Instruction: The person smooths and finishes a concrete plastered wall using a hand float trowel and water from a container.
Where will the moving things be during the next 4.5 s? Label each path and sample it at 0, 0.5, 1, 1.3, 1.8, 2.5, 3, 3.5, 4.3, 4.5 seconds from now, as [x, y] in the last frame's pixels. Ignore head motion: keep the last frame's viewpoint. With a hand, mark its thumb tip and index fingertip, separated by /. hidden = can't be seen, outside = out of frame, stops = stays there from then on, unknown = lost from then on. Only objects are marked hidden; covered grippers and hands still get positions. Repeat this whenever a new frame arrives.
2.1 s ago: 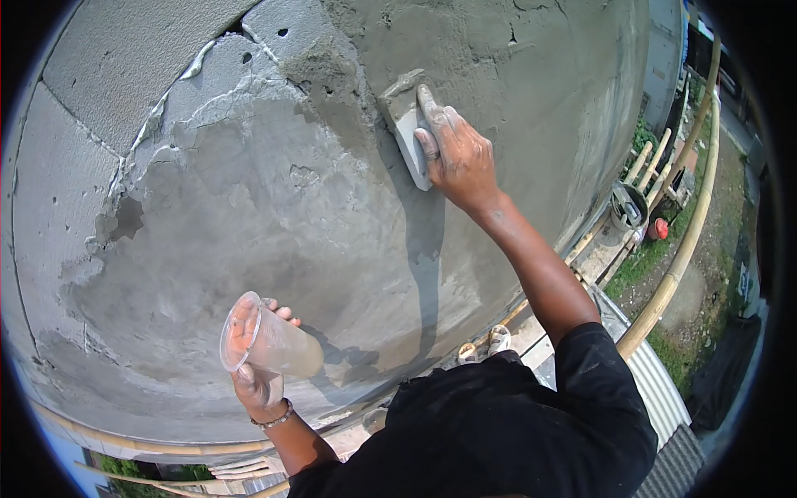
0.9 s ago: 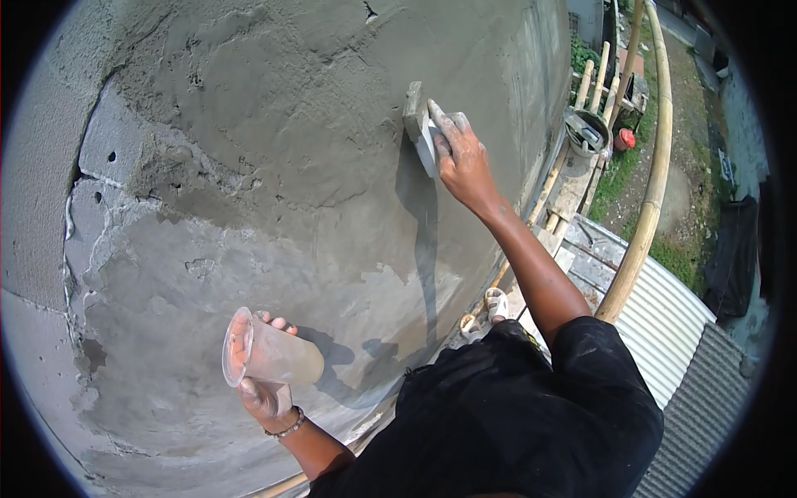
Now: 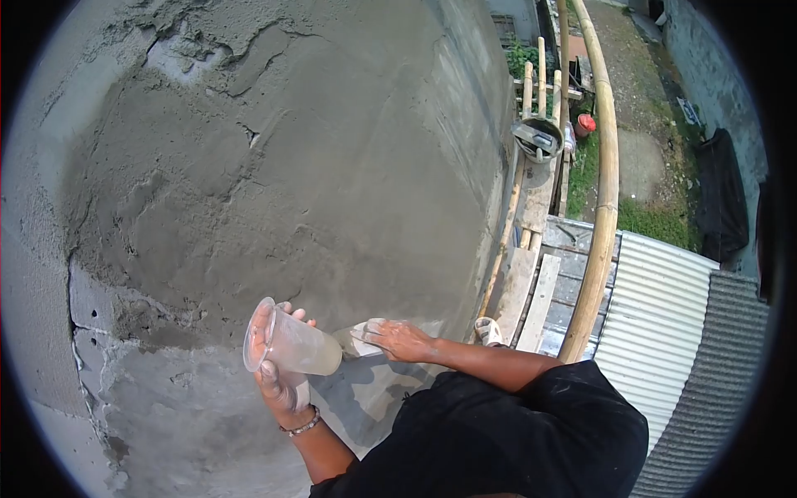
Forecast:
hand float trowel: [360, 339] [497, 223] [518, 256] [518, 234] [535, 218] [533, 222] [526, 211] [529, 203] stops
clear plastic cup: [291, 342] [314, 346] [368, 290] [420, 168] [428, 90] [426, 85] stops
left hand: [267, 366]/[264, 304] [310, 366]/[301, 311] [382, 297]/[365, 261] [437, 165]/[414, 153] [426, 72]/[415, 84] [417, 66]/[417, 73] [422, 67]/[419, 75] [421, 64]/[417, 79] stops
right hand: [384, 341]/[362, 324] [506, 224]/[495, 215] [530, 259]/[517, 254] [528, 235]/[517, 233] [546, 218]/[536, 217] [543, 221]/[534, 219] [535, 210]/[526, 208] [535, 202]/[527, 200] [528, 197]/[519, 194] [530, 203]/[520, 200]

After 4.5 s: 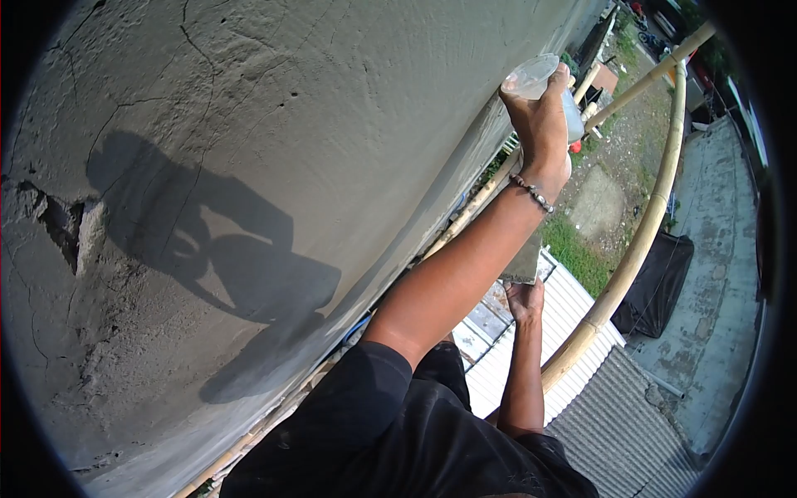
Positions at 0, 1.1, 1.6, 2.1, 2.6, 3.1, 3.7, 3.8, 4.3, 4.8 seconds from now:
hand float trowel: [524, 263] [552, 183] [493, 119] [487, 110] [495, 102] [508, 115] [497, 106] [478, 102] [516, 123] [497, 159]
clear plastic cup: [543, 92] [509, 206] [441, 313] [437, 316] [437, 323] [443, 320] [444, 314] stops
left hand: [564, 70]/[526, 68] [532, 234]/[495, 174] [459, 334]/[437, 284] [453, 338]/[431, 289] [452, 348]/[431, 295] [458, 344]/[438, 292] unknown
right hand: [530, 266]/[522, 256] [559, 188]/[561, 172] [489, 140]/[501, 100] [486, 134]/[497, 97] [505, 133]/[524, 103] [507, 145]/[524, 114] [501, 142]/[520, 111] [486, 148]/[501, 113] [518, 154]/[525, 125] [498, 180]/[494, 158]

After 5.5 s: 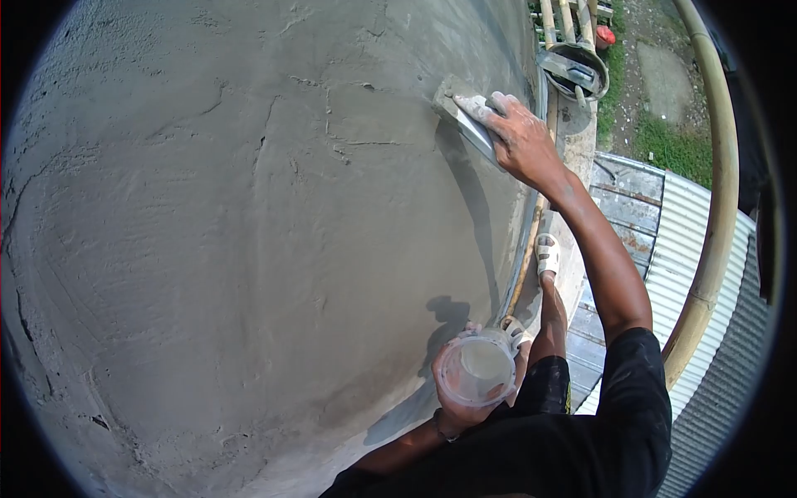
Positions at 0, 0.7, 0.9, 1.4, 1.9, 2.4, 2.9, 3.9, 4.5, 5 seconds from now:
hand float trowel: [468, 116] [452, 127] [373, 131] [500, 154] [507, 180] [482, 162] [441, 128] [504, 173] [504, 184] [483, 191]
clear plastic cup: [478, 367] [473, 383] [469, 385] [475, 381] [482, 368] [481, 362] [483, 366] [497, 361] [495, 348] [485, 349]
left hand: [512, 385]/[455, 340] [508, 404]/[449, 356] [505, 403]/[445, 359] [508, 397]/[456, 354] [513, 384]/[465, 342] [513, 379]/[463, 334] [516, 385]/[466, 340] [528, 382]/[478, 335] [527, 371]/[478, 322] [516, 370]/[462, 322]
right hand: [500, 139]/[476, 113] [499, 149]/[466, 119] [440, 156]/[389, 133] [521, 175]/[503, 155] [522, 190]/[507, 174] [503, 178]/[481, 159] [483, 148]/[459, 126] [516, 182]/[504, 169] [516, 194]/[504, 181] [497, 204]/[486, 181]

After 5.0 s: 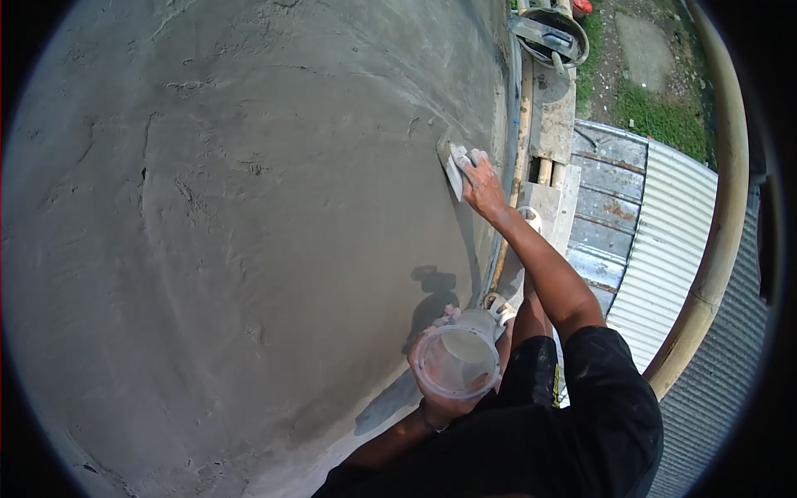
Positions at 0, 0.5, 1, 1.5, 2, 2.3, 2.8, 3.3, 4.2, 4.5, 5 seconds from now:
hand float trowel: [453, 169] [425, 135] [488, 171] [457, 132] [415, 56] [480, 147] [367, 112] outside [491, 163] [464, 148] outside
clear plastic cup: [458, 356] [459, 353] [460, 350] [414, 393] [388, 451] [390, 429] [376, 438] [382, 460] [475, 278] [451, 309] [448, 338]
right hand: [469, 182]/[456, 157] [450, 146]/[429, 119] [487, 155]/[481, 163] [447, 111]/[435, 121] [423, 26]/[384, 53] [476, 124]/[465, 132] [351, 79]/[336, 99] outside [490, 150]/[483, 154] [459, 128]/[447, 135] outside

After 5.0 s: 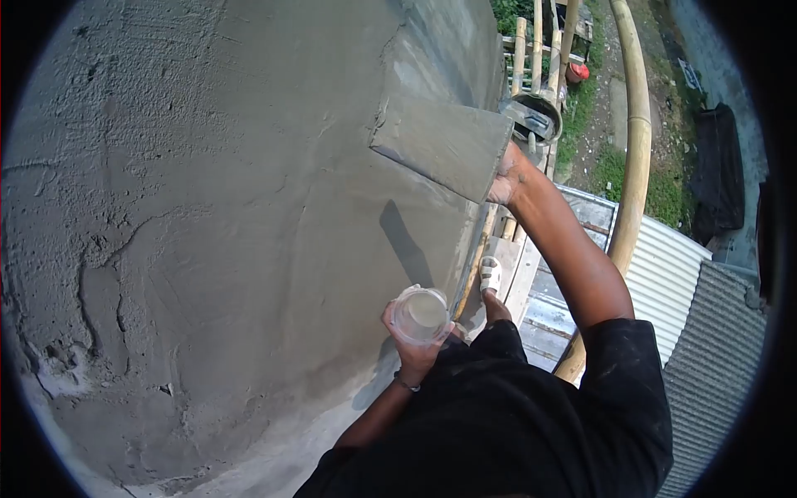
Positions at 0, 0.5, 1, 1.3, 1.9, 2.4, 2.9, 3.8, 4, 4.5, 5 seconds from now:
hand float trowel: [442, 147] [553, 259] [559, 253] [524, 248] [521, 247] [267, 397] [241, 379] [193, 396] [218, 380] [188, 405] [168, 421]
clear plastic cup: [421, 316] [430, 237] [440, 255] [419, 306] [414, 329] [412, 344] [392, 360] [389, 379] [390, 380] [387, 385] [374, 394]
left hand: [450, 325]/[399, 299] [459, 244]/[416, 223] [464, 262]/[420, 242] [445, 317]/[403, 288] [441, 343]/[394, 310] [434, 346]/[398, 319] [415, 370]/[378, 344] [414, 388]/[369, 366] [415, 388]/[371, 366] [414, 393]/[369, 373] [398, 401]/[354, 382]
right hand: [457, 131]/[432, 138] [565, 252]/[550, 245] [573, 247]/[556, 239] [543, 238]/[519, 230] [537, 247]/[518, 234] [291, 410]/[255, 391] [265, 388]/[220, 370] [215, 402]/[167, 385] [244, 386]/[194, 374] [205, 408]/[160, 395] [198, 425]/[149, 419]

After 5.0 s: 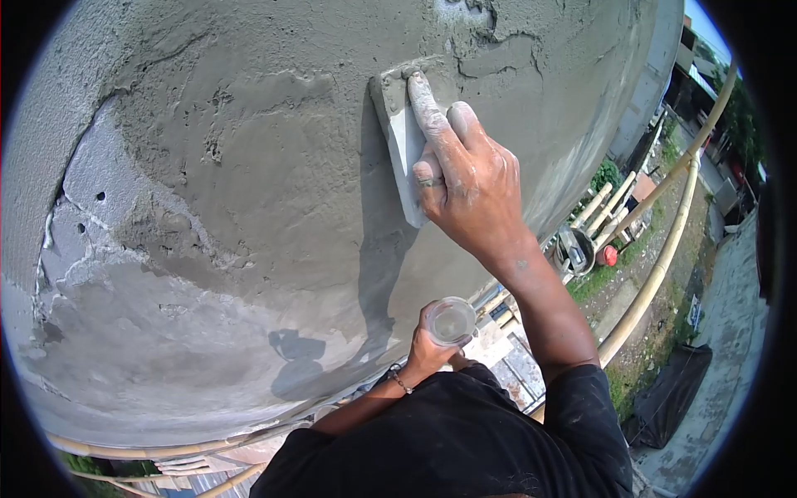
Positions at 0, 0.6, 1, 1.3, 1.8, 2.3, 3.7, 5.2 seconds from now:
hand float trowel: [413, 137] [384, 114] [388, 187] [367, 184] [377, 182] [378, 198] [533, 296] [582, 336]
clear plastic cup: [451, 322] [428, 340] [407, 347] [403, 354] [383, 362] [370, 371] [367, 352] [549, 282]
left hand: [468, 339]/[442, 302] [448, 354]/[418, 322] [431, 362]/[396, 327] [424, 369]/[390, 334] [406, 377]/[367, 343] [396, 383]/[354, 351] [396, 369]/[353, 331] [561, 301]/[542, 263]
right hand: [432, 178]/[431, 108] [397, 144]/[395, 72] [389, 213]/[385, 173] [375, 220]/[362, 184] [381, 217]/[369, 178] [393, 236]/[377, 201] [543, 292]/[555, 285] [589, 336]/[597, 329]

